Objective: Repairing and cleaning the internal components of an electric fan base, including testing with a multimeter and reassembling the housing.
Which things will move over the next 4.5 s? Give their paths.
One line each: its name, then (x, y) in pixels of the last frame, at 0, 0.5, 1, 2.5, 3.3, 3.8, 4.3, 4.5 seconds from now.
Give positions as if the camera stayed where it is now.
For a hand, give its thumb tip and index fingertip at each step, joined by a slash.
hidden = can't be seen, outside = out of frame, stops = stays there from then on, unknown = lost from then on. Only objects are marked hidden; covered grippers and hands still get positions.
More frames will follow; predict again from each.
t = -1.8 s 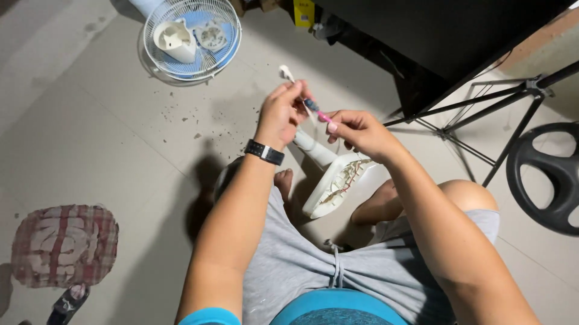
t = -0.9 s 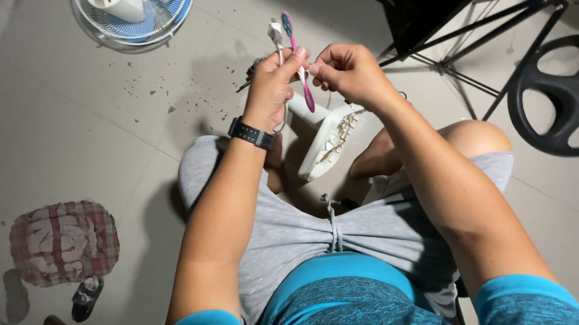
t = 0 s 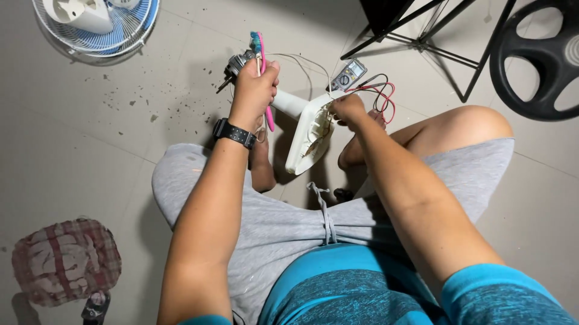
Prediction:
pink toothbrush: (264, 81) (271, 86) (266, 85) (379, 37) (295, 74) (294, 59) stops
white power plug with cord: (256, 49) (265, 53) (260, 54) (294, 69) (297, 66) (298, 45) stops
left hand: (275, 66)/(277, 68) (283, 71)/(282, 75) (278, 71)/(278, 74) (292, 88)/(292, 98) (284, 65)/(302, 82) (292, 53)/(304, 68) stops
right hand: (331, 107)/(331, 111) (325, 103)/(327, 108) (340, 92)/(334, 101) (357, 38)/(359, 47) (364, 69)/(364, 73) (343, 88)/(344, 95) stops

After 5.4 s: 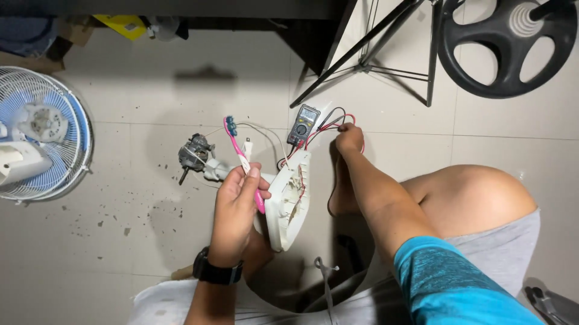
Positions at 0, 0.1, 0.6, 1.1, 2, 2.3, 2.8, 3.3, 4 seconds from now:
pink toothbrush: (245, 164) (252, 166) (252, 165) (237, 163) (239, 195) (265, 194) (255, 191) (275, 172) (188, 200)
white power plug with cord: (248, 147) (256, 150) (267, 141) (250, 139) (250, 191) (273, 194) (265, 196) (237, 197) (200, 197)
white fan base with motor: (289, 200) (289, 200) (289, 200) (289, 200) (289, 200) (289, 200) (289, 200) (296, 198) (288, 188)
red multimeter probe: hidden hidden hidden (358, 113) (326, 166) (312, 167) (324, 175) (315, 168) (335, 139)
black multimeter probe: hidden hidden hidden (362, 111) (320, 170) (304, 166) (316, 172) (311, 170) (327, 134)
left hand: (252, 169)/(259, 166) (260, 171)/(265, 169) (270, 171)/(277, 162) (244, 158)/(262, 147) (255, 197)/(261, 195) (279, 200)/(279, 197) (279, 202)/(277, 193) (285, 190)/(270, 175) (217, 194)/(214, 191)
right hand: (344, 133)/(340, 128) (340, 130)/(333, 124) (347, 124)/(344, 124) (360, 118)/(363, 118) (330, 181)/(318, 177) (299, 176)/(299, 177) (302, 180)/(303, 190) (312, 178)/(307, 178) (325, 146)/(325, 130)

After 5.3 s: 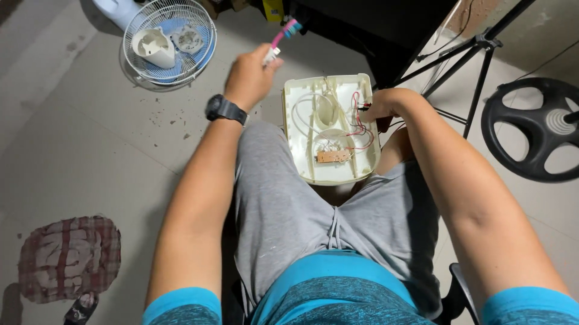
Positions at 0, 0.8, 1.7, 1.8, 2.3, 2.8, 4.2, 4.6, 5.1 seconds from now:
pink toothbrush: (271, 51) (288, 50) (287, 53) (289, 54) (288, 55) (274, 49) (283, 52) (302, 57) (299, 56)
white power plug with cord: (275, 54) (296, 50) (296, 52) (298, 53) (297, 53) (283, 47) (295, 54) (315, 65) (317, 64)
white fan base with motor: (330, 129) (318, 121) stops
red multimeter probe: (365, 108) (337, 60) (336, 45) (336, 43) (336, 34) (324, 34) (372, 34) (364, 34) (365, 34)
black multimeter probe: (365, 105) (328, 57) (327, 41) (327, 41) (323, 33) (311, 29) (348, 35) (343, 32) (343, 32)
left hand: (276, 61)/(274, 54) (319, 54)/(314, 46) (318, 53)/(313, 52) (322, 55)/(314, 53) (318, 61)/(313, 55) (306, 63)/(299, 53) (305, 52)/(309, 56) (316, 71)/(323, 64) (315, 70)/(321, 61)
right hand: (364, 120)/(377, 121) (335, 63)/(328, 57) (337, 58)/(318, 35) (326, 66)/(315, 32) (322, 58)/(313, 24) (339, 46)/(342, 37) (363, 22)/(356, 22) (344, 33)/(347, 16) (347, 29)/(351, 7)

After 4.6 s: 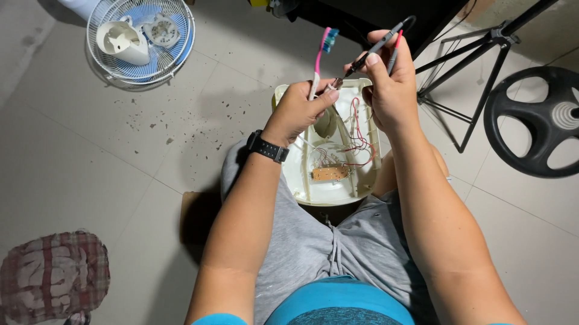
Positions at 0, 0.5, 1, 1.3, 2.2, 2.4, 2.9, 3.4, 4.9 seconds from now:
pink toothbrush: (316, 79) (313, 79) (316, 81) (314, 74) (316, 79) (315, 79) (319, 80) (289, 61) (294, 65)
white power plug with cord: (331, 88) (334, 88) (337, 93) (340, 90) (339, 92) (338, 91) (337, 89) (315, 65) (315, 63)
red multimeter probe: (393, 60) (394, 59) (386, 59) (371, 65) (365, 67) (360, 67) (348, 73) (348, 78) (412, 114)
black multimeter probe: (367, 56) (367, 55) (363, 55) (347, 73) (346, 80) (344, 80) (343, 86) (327, 75) (324, 82)
left hand: (333, 97)/(339, 86) (332, 96)/(337, 84) (335, 100)/(340, 86) (336, 98)/(339, 71) (336, 94)/(340, 68) (335, 94)/(341, 70) (340, 98)/(343, 77) (310, 62)/(319, 53) (312, 64)/(316, 55)
right hand: (369, 58)/(373, 36) (374, 53)/(377, 26) (367, 52)/(367, 33) (351, 62)/(354, 49) (350, 65)/(346, 67) (345, 70)/(341, 71) (333, 69)/(333, 85) (333, 75)/(333, 85) (426, 75)/(396, 75)

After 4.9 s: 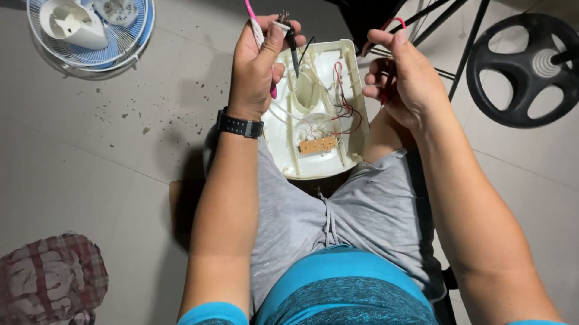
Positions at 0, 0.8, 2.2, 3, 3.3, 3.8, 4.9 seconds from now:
pink toothbrush: (257, 32) (255, 28) (253, 21) (252, 21) (254, 25) (254, 25) (249, 19)
white power plug with cord: (280, 28) (278, 17) (277, 15) (278, 18) (280, 21) (281, 21) (275, 14)
red multimeter probe: (391, 77) (356, 93) (350, 115) (348, 133) (348, 135) (353, 134) (361, 108)
black multimeter probe: (293, 50) (294, 42) (293, 39) (290, 39) (289, 41) (290, 42) (290, 37)
left hand: (277, 29)/(281, 19) (275, 19)/(280, 8) (275, 17)/(280, 8) (276, 22)/(279, 12) (277, 26)/(282, 15) (278, 27)/(281, 16) (274, 19)/(274, 7)
right hand: (402, 30)/(372, 34) (349, 110)/(345, 104) (349, 132)/(339, 121) (350, 141)/(340, 130) (350, 142)/(340, 131) (357, 145)/(340, 131) (370, 119)/(359, 110)

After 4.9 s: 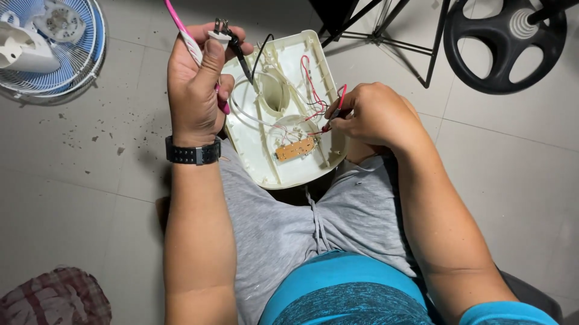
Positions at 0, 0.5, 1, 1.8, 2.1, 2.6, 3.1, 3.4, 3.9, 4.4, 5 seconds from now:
pink toothbrush: (191, 47) (191, 47) (191, 46) (194, 48) (194, 47) (195, 48) (211, 64) (198, 62) (203, 55) (210, 56) (212, 61)
white power plug with cord: (219, 37) (218, 39) (220, 38) (222, 40) (223, 41) (226, 43) (243, 66) (233, 69) (226, 55) (233, 59) (230, 63)
red multimeter probe: (334, 115) (334, 113) (324, 118) (324, 120) (323, 121) (317, 114) (275, 67) (293, 61) (288, 68) (287, 68) (282, 72)
black multimeter probe: (241, 58) (240, 58) (241, 58) (242, 60) (243, 61) (243, 65) (261, 65) (268, 60) (258, 61) (258, 61) (255, 72)
left hand: (218, 44)/(218, 29) (215, 44)/(216, 29) (218, 45)/(218, 30) (220, 45)/(221, 31) (222, 46)/(224, 33) (224, 49)/(225, 35) (251, 70)/(245, 49) (217, 54)/(227, 50) (228, 56)/(225, 36) (236, 60)/(235, 43) (245, 59)/(237, 40)
right hand: (344, 126)/(332, 117) (343, 123)/(334, 113) (330, 129)/(321, 119) (329, 131)/(319, 122) (328, 133)/(319, 123) (318, 126)/(311, 119) (256, 86)/(253, 62) (269, 75)/(270, 58) (266, 75)/(264, 62) (266, 75)/(264, 61) (259, 87)/(258, 71)

